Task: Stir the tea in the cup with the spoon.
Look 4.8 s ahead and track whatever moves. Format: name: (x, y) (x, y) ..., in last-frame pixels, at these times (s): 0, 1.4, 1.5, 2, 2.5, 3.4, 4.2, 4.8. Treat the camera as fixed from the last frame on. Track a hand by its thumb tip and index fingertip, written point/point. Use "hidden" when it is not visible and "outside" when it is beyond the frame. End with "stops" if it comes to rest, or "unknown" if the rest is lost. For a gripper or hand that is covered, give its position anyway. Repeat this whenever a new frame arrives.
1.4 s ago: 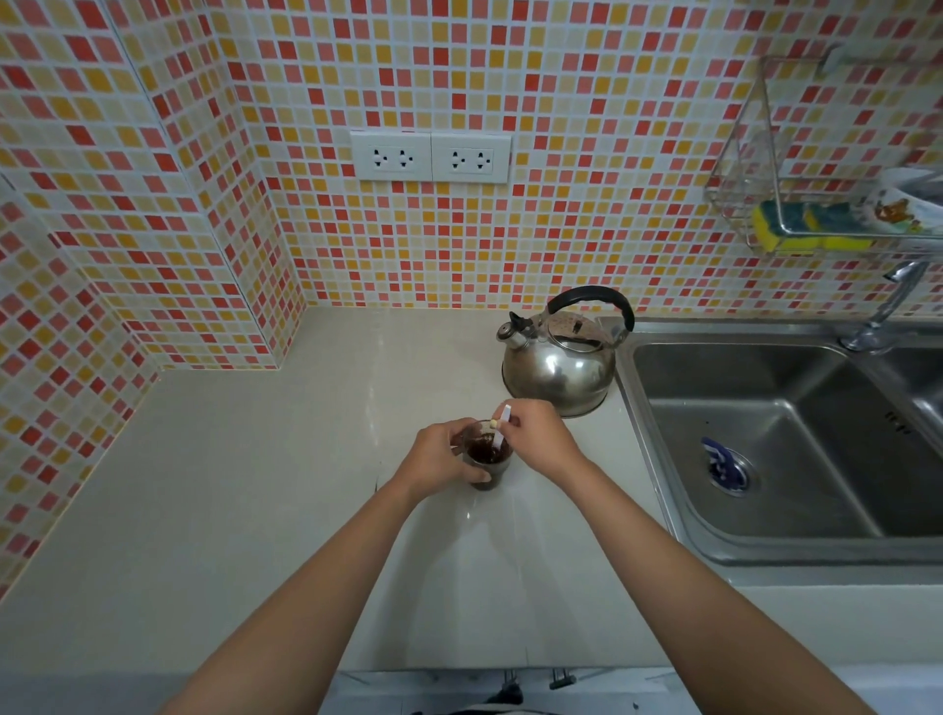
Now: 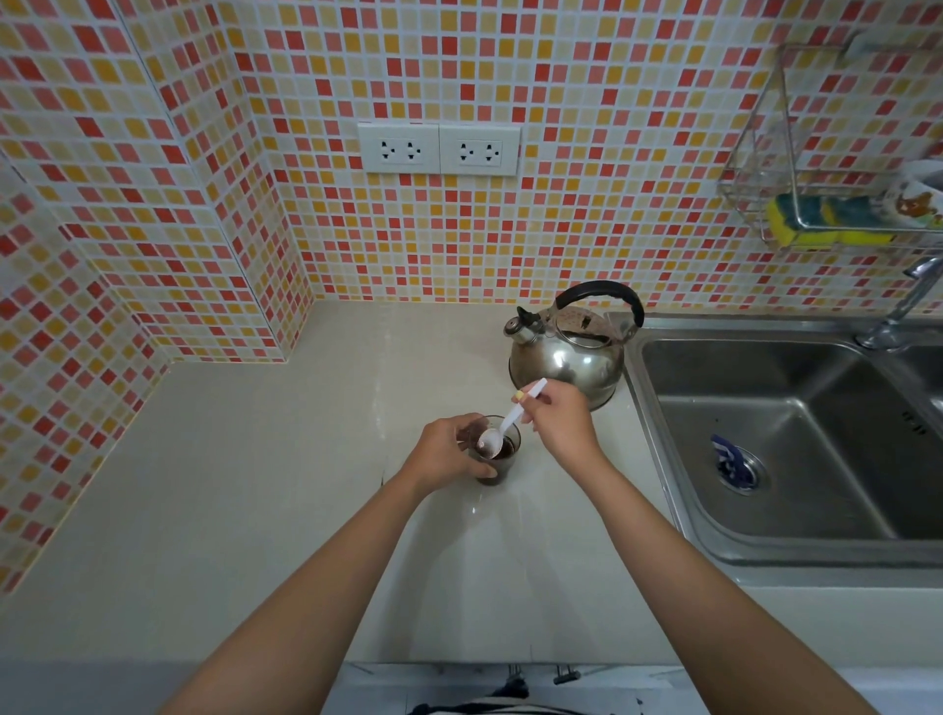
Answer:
right hand: (526, 397)/(515, 400) (503, 420)/(499, 431) (505, 416)/(500, 425) (507, 421)/(504, 433) (507, 420)/(505, 433) (542, 409)/(530, 411) (521, 418)/(513, 415) (523, 422)/(520, 438)

